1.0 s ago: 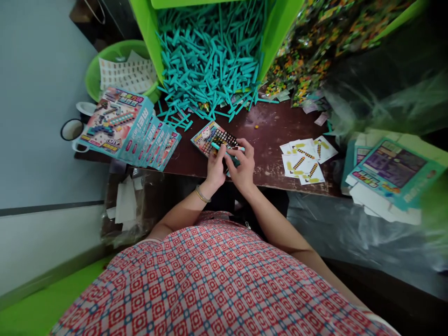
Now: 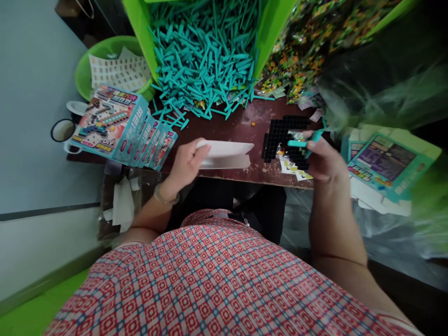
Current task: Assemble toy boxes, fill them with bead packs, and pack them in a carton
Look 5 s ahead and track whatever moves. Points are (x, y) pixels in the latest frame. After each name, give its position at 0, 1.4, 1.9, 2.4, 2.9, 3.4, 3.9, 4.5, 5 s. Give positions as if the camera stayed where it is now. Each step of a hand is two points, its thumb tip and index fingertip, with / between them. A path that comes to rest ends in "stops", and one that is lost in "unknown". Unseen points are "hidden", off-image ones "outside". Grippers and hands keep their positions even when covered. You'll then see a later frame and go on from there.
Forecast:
teal toy box: (223, 156) (223, 149) (225, 152) (221, 153) (225, 155) (224, 156) (223, 155) (67, 74) (86, 113)
left hand: (214, 150)/(214, 153) (199, 131)/(214, 132) (224, 144)/(227, 129) (221, 139)/(224, 129) (225, 144)/(224, 141) (224, 144)/(228, 139) (214, 155)/(213, 148) (113, 141)/(65, 114) (124, 135)/(107, 113)

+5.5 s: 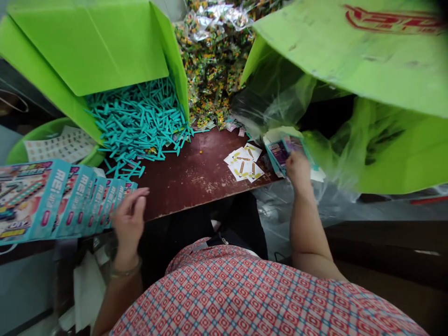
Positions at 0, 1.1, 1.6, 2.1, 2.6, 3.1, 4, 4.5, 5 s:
teal toy box: (290, 151) (155, 214) (157, 220) (169, 232) (164, 233) (162, 228) (163, 185) (165, 191) (154, 190)
white pattern card: hidden hidden hidden hidden hidden hidden (225, 186) (222, 170) hidden
right hand: (291, 159)/(288, 154) (184, 200)/(182, 193) (192, 199)/(190, 190) (188, 201)/(186, 199) (186, 203)/(180, 204) (194, 215)/(188, 199) (225, 204)/(221, 194) (233, 164)/(230, 161) (217, 132)/(219, 130)

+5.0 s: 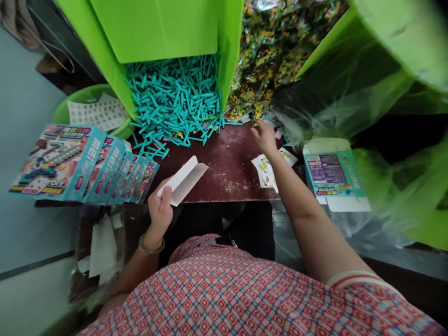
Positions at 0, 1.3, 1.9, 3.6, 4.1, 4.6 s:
teal toy box: (183, 182) (187, 180) (189, 171) stops
bag of colorful beads: (179, 135) (179, 135) (185, 152) (207, 163) (230, 179) (204, 174)
left hand: (168, 185)/(176, 180) (206, 205)/(209, 194) (169, 159)/(188, 159) (208, 155)/(209, 155) (235, 176)/(229, 174) (203, 166)/(200, 161)
right hand: (253, 128)/(255, 126) (190, 145)/(185, 145) (196, 164)/(193, 164) (338, 129)/(332, 130) (405, 129)/(383, 126) (217, 179)/(209, 177)

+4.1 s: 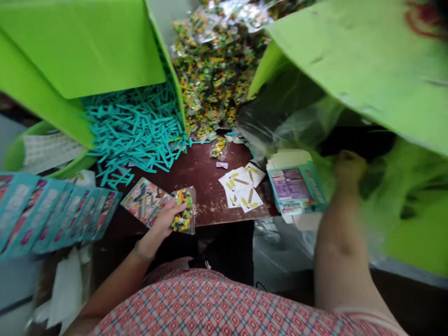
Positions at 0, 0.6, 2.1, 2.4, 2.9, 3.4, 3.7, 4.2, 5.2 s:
teal toy box: (146, 203) (146, 203) (146, 212) (132, 214) (142, 247) (165, 247) (160, 250) (165, 245) (157, 188)
bag of colorful beads: (183, 210) (155, 208) (180, 192) (188, 193) (174, 223) (163, 220) (145, 231) hidden hidden
black pegboard: hidden (160, 200) (190, 184) (204, 189) (205, 216) (160, 211) (144, 224) (163, 222) hidden
teal T-shaped tool: hidden hidden (179, 193) (199, 205) (197, 248) (174, 213) (160, 226) hidden hidden
left hand: (190, 205)/(188, 201) (155, 199)/(155, 191) (171, 234)/(168, 208) (114, 223)/(128, 216) (126, 235)/(133, 237) (156, 200)/(160, 204) (147, 204)/(154, 211) (146, 205)/(153, 214) (134, 190)/(143, 184)
right hand: (343, 148)/(329, 143) (171, 211)/(165, 208) (187, 198)/(193, 185) (207, 207)/(210, 189) (202, 238)/(208, 212) (150, 181)/(155, 172) (155, 229)/(148, 221) (137, 233)/(131, 226) (150, 178)/(157, 176)

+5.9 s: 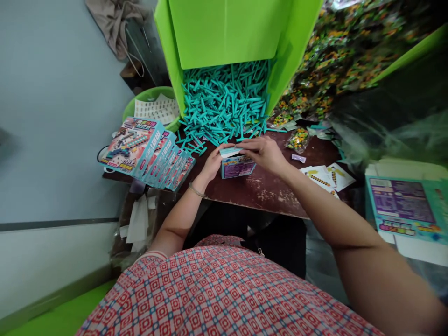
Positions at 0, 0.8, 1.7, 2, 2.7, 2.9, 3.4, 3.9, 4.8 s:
teal toy box: (237, 162) (244, 166) (165, 144) (130, 135) stops
teal toy box: (410, 207) (410, 207) (427, 207) (327, 170) (234, 198) (234, 209) (233, 214) (236, 220) (231, 220)
left hand: (229, 150)/(234, 146) (230, 181)/(224, 172) unknown
right hand: (239, 150)/(233, 147) (272, 152)/(274, 135) (375, 203)/(389, 199) (314, 198)/(310, 183) (246, 191)/(248, 178) (251, 195)/(253, 181) (253, 191)/(245, 190) (239, 195)/(232, 193) (241, 212)/(232, 203)

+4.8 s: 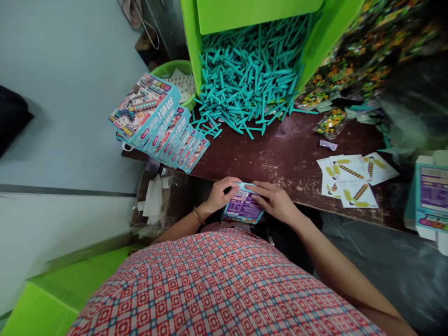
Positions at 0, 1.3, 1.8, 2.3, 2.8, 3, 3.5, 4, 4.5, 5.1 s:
teal toy box: (244, 203) (247, 163) (252, 154) (264, 160) (263, 162) (264, 164) (265, 165) (264, 163) (264, 163) (252, 153)
small lilac packet: (328, 145) (328, 145) (278, 192) (330, 163) hidden hidden hidden hidden hidden hidden
white pattern card: hidden hidden hidden hidden (331, 176) (332, 176) (331, 178) (346, 187) (339, 183) hidden
left hand: (239, 191)/(239, 192) (262, 180)/(265, 166) (232, 154)/(231, 159) (240, 157)/(237, 161) (242, 160)/(239, 163) (243, 162)/(242, 163) (245, 163)/(245, 164) (245, 162)/(246, 163) (245, 162)/(248, 160) (235, 159)/(239, 154)
right hand: (254, 197)/(245, 187) (288, 146)/(288, 140) (279, 203)/(269, 196) (317, 156)/(313, 152) (327, 182)/(320, 180) (326, 186)/(319, 181) (326, 186)/(318, 186) (340, 187)/(339, 184) (358, 179)/(356, 185) (289, 129)/(288, 118)

